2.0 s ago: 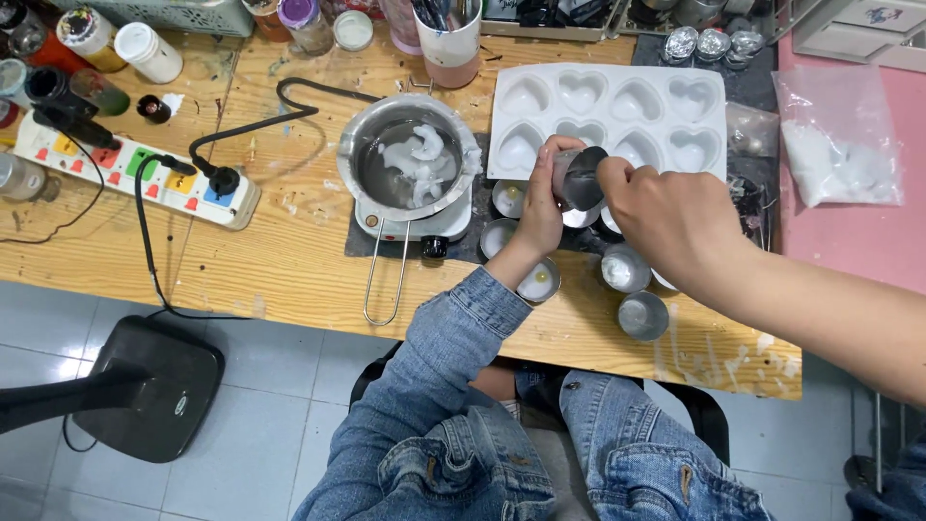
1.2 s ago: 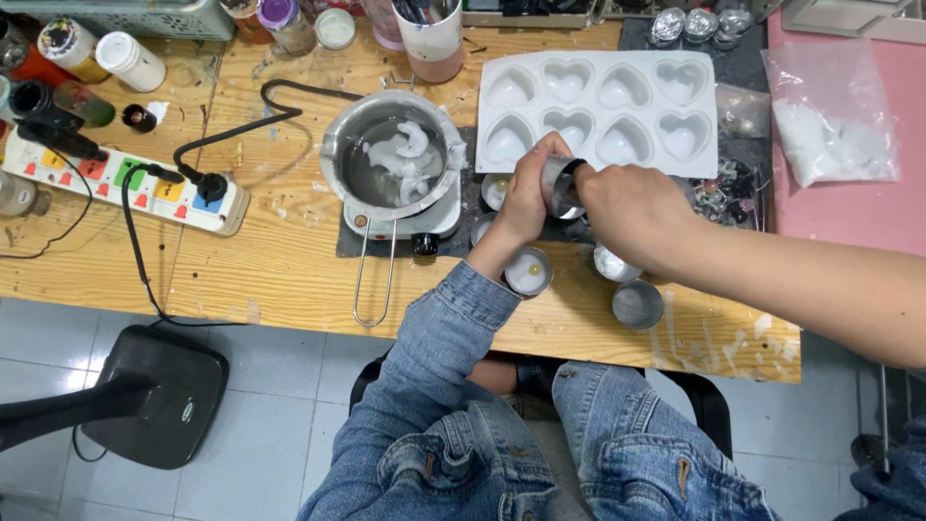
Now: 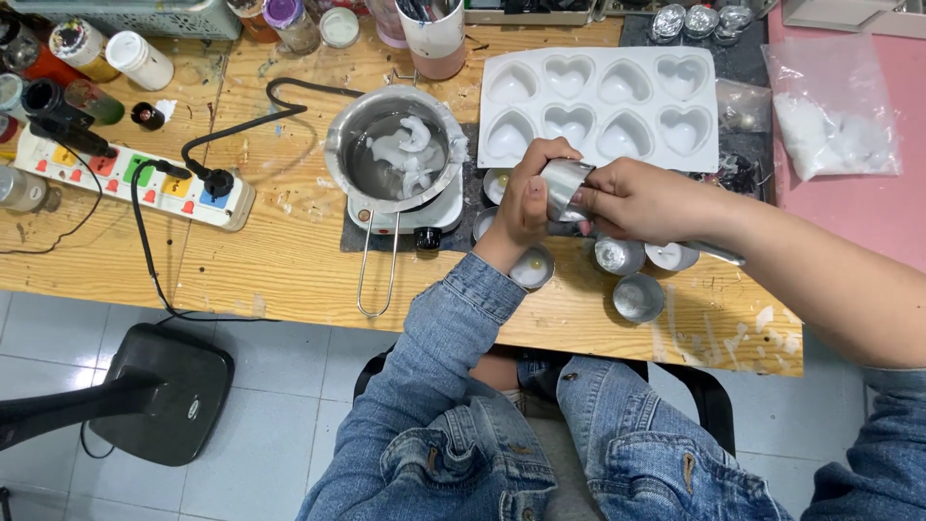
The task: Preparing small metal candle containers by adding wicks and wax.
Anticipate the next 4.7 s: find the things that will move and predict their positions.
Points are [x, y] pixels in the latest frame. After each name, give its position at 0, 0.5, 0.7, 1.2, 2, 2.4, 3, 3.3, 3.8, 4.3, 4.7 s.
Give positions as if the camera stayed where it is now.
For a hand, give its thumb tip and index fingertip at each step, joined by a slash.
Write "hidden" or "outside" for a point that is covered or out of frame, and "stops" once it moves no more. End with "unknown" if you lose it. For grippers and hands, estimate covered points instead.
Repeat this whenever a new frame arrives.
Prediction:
small metal candle cup: [564, 190] [545, 168] [561, 176] hidden hidden hidden [569, 165] [565, 167] [569, 177] [578, 146] [576, 159]
metal spoon: [637, 217] [619, 209] [549, 152] [422, 126] [435, 130] [430, 117] [603, 149] [580, 157] [587, 166] [593, 142] [590, 143]
white wax chunk: hidden [538, 153] [474, 118] [404, 143] [404, 135] [406, 148] hidden hidden hidden hidden hidden
left hand: [539, 180]/[570, 157] [496, 153]/[533, 138] [529, 149]/[556, 146] [565, 163]/[574, 168] [579, 171]/[586, 179] [575, 164]/[586, 173] [532, 142]/[574, 142] [532, 142]/[569, 138] [546, 143]/[578, 159] [540, 136]/[570, 128] [544, 130]/[573, 145]
right hand: [575, 200]/[590, 229] [552, 166]/[566, 206] [496, 119]/[513, 138] [417, 141]/[462, 107] [416, 155]/[480, 111] [419, 143]/[449, 83] [631, 167]/[642, 161] [631, 167]/[636, 154] [627, 170]/[628, 162] [634, 162]/[632, 151] [631, 147]/[633, 141]

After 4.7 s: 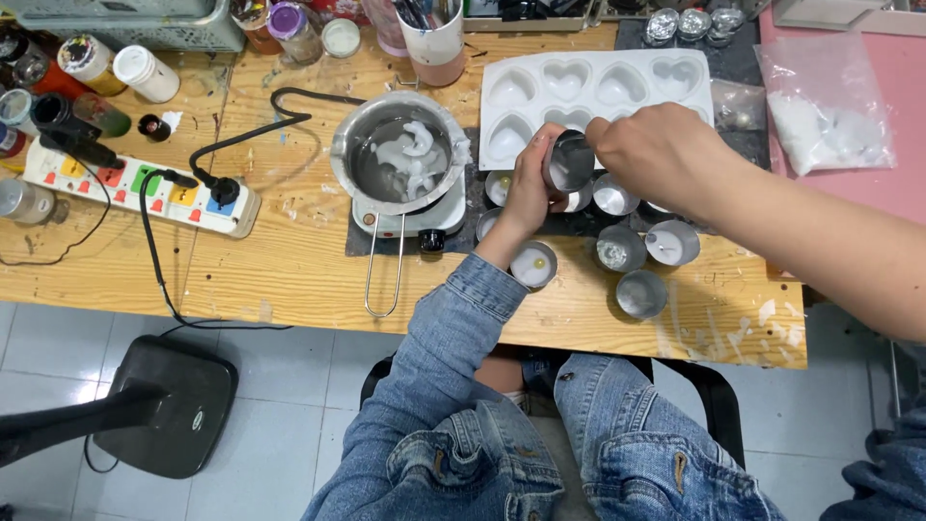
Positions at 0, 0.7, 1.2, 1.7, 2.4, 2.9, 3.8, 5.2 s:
small metal candle cup: [569, 161] [554, 152] [568, 166] [574, 165] [567, 172] [572, 177] [562, 164] [604, 190]
metal spoon: [582, 145] [569, 140] [591, 148] [597, 148] [590, 154] [596, 164] [627, 140] [643, 208]
wax-coated wick with metal tab: hidden hidden hidden hidden [567, 185] [572, 189] [574, 145] [615, 206]
left hand: [537, 133]/[566, 147] [522, 139]/[547, 124] [542, 139]/[571, 150] [548, 135]/[578, 148] [542, 142]/[571, 158] [546, 143]/[578, 156] [529, 134]/[576, 129] [588, 160]/[616, 182]
right hand: [621, 147]/[623, 142] [609, 153]/[611, 143] [616, 153]/[618, 149] [614, 161]/[617, 158] [594, 164]/[614, 166] [588, 165]/[617, 186] [613, 144]/[628, 173] [614, 214]/[612, 192]

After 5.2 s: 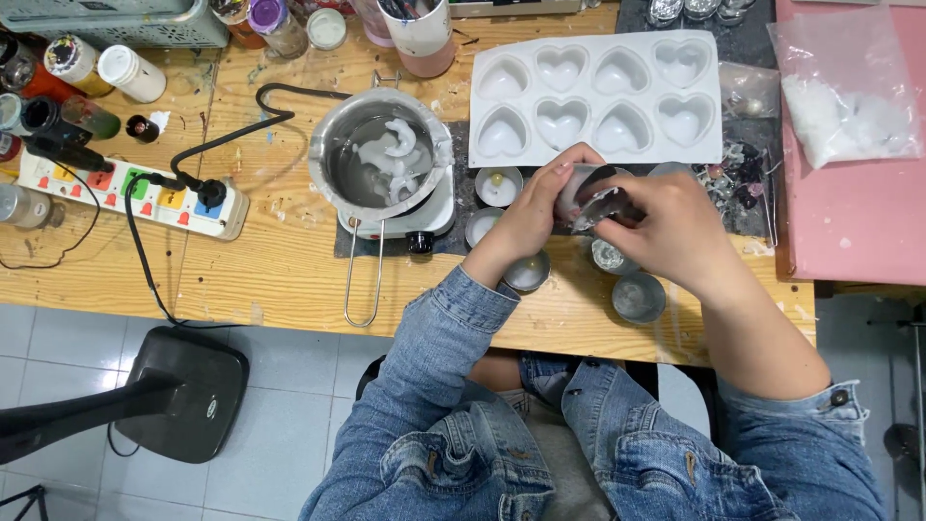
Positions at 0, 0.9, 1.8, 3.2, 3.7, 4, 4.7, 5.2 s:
small metal candle cup: [582, 194] [580, 246] stops
metal spoon: [625, 211] [740, 167] [726, 182] [687, 174] [671, 193] [667, 192] [682, 200] [660, 211]
wax-coated wick with metal tab: [596, 208] [653, 188] [625, 203] [621, 190] [622, 201] [618, 204] [608, 190] [606, 189]
left hand: [566, 161]/[599, 182] [561, 275]/[585, 220] [612, 209]/[619, 214] [618, 199]/[610, 195] [619, 215]/[612, 200] [622, 204]/[607, 193] [608, 188]/[601, 191] [605, 190]/[596, 194]
right hand: [595, 217]/[592, 194] [675, 194]/[665, 183] [647, 214]/[645, 205] [630, 195]/[631, 190] [634, 199]/[629, 206] [628, 201]/[620, 209] [612, 202]/[623, 184] [605, 204]/[610, 187]

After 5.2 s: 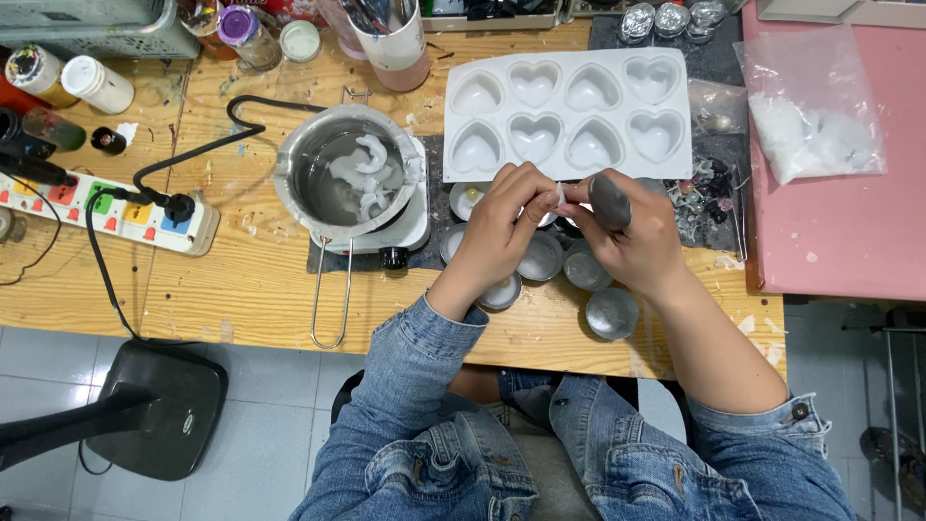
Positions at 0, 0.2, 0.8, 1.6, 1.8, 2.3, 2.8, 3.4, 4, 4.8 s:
metal spoon: [612, 217] [613, 225] [609, 222] [613, 195] [624, 189] [631, 178] [620, 177] [599, 192] [630, 174] [622, 178]
wax-coated wick with metal tab: [560, 195] [561, 198] [562, 199] [564, 203] [577, 200] [582, 183] [572, 177] [564, 161] [578, 188] [572, 197]
left hand: [558, 197]/[551, 200] [559, 202]/[554, 202] [561, 202]/[554, 200] [561, 200]/[553, 204] [556, 199]/[547, 210] [441, 173]/[438, 162] [410, 152]/[400, 136] [559, 164]/[571, 179] [571, 183]/[568, 187] [566, 193]/[563, 214]
right hand: [560, 211]/[563, 194] [564, 213]/[568, 195] [563, 207]/[569, 199] [572, 203]/[572, 201] [588, 202]/[582, 200] [590, 188]/[586, 185] [582, 181]/[580, 175] [567, 183]/[574, 174] [593, 174]/[581, 181] [583, 194]/[580, 189]

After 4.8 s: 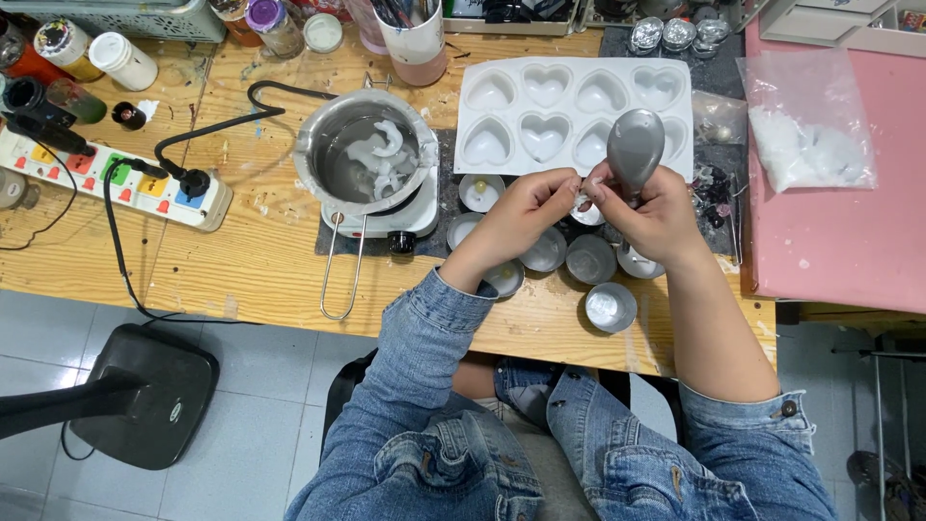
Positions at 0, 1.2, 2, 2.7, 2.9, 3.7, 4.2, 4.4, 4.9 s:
metal spoon: [632, 177] [605, 208] [624, 166] [486, 129] [600, 150] [613, 192] [616, 191] [619, 191] [606, 196]
wax-coated wick with metal tab: [583, 192] [567, 209] [549, 168] [549, 174] [548, 176] [558, 200] [568, 200] [575, 202] [561, 214]
left hand: [578, 187]/[573, 208] [560, 213]/[539, 234] [546, 188]/[540, 209] [536, 195]/[526, 176] [544, 184]/[531, 190] [554, 195]/[538, 205] [560, 198]/[562, 185] [563, 208]/[571, 187] [558, 211]/[556, 209]
right hand: [594, 190]/[591, 186] [574, 196]/[575, 185] [583, 173]/[577, 167] [463, 161]/[475, 147] [556, 174]/[568, 143] [578, 201]/[576, 197] [591, 197]/[584, 192] [594, 199]/[590, 196] [574, 223]/[586, 211]

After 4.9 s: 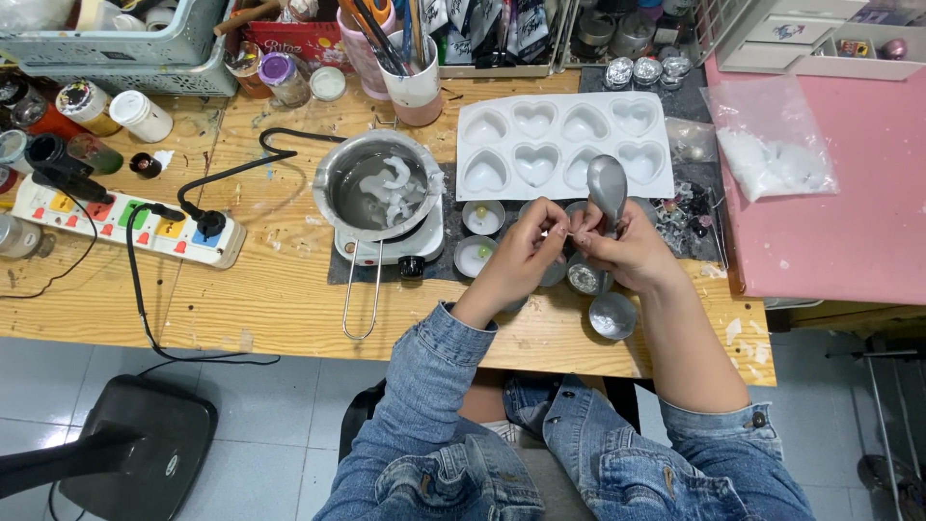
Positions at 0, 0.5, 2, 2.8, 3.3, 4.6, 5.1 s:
small metal candle cup: [554, 271] [554, 271] [554, 271] [554, 271] [554, 271] [563, 237] [557, 237]
metal spoon: [609, 214] [617, 213] [642, 207] [746, 210] [692, 214] [650, 214] [652, 236]
wax-coated wick with metal tab: [569, 233] [569, 231] [588, 227] hidden hidden hidden hidden
left hand: [567, 230]/[564, 229] [568, 221]/[574, 227] [582, 226]/[583, 217] [536, 227]/[527, 215] [545, 270]/[536, 263] [535, 222]/[572, 211] [524, 221]/[572, 209]
right hand: [581, 241]/[591, 229] [587, 248]/[598, 234] [599, 233]/[593, 222] [714, 212]/[720, 209] [650, 226]/[658, 225] [682, 207]/[619, 214] [670, 225]/[622, 234]

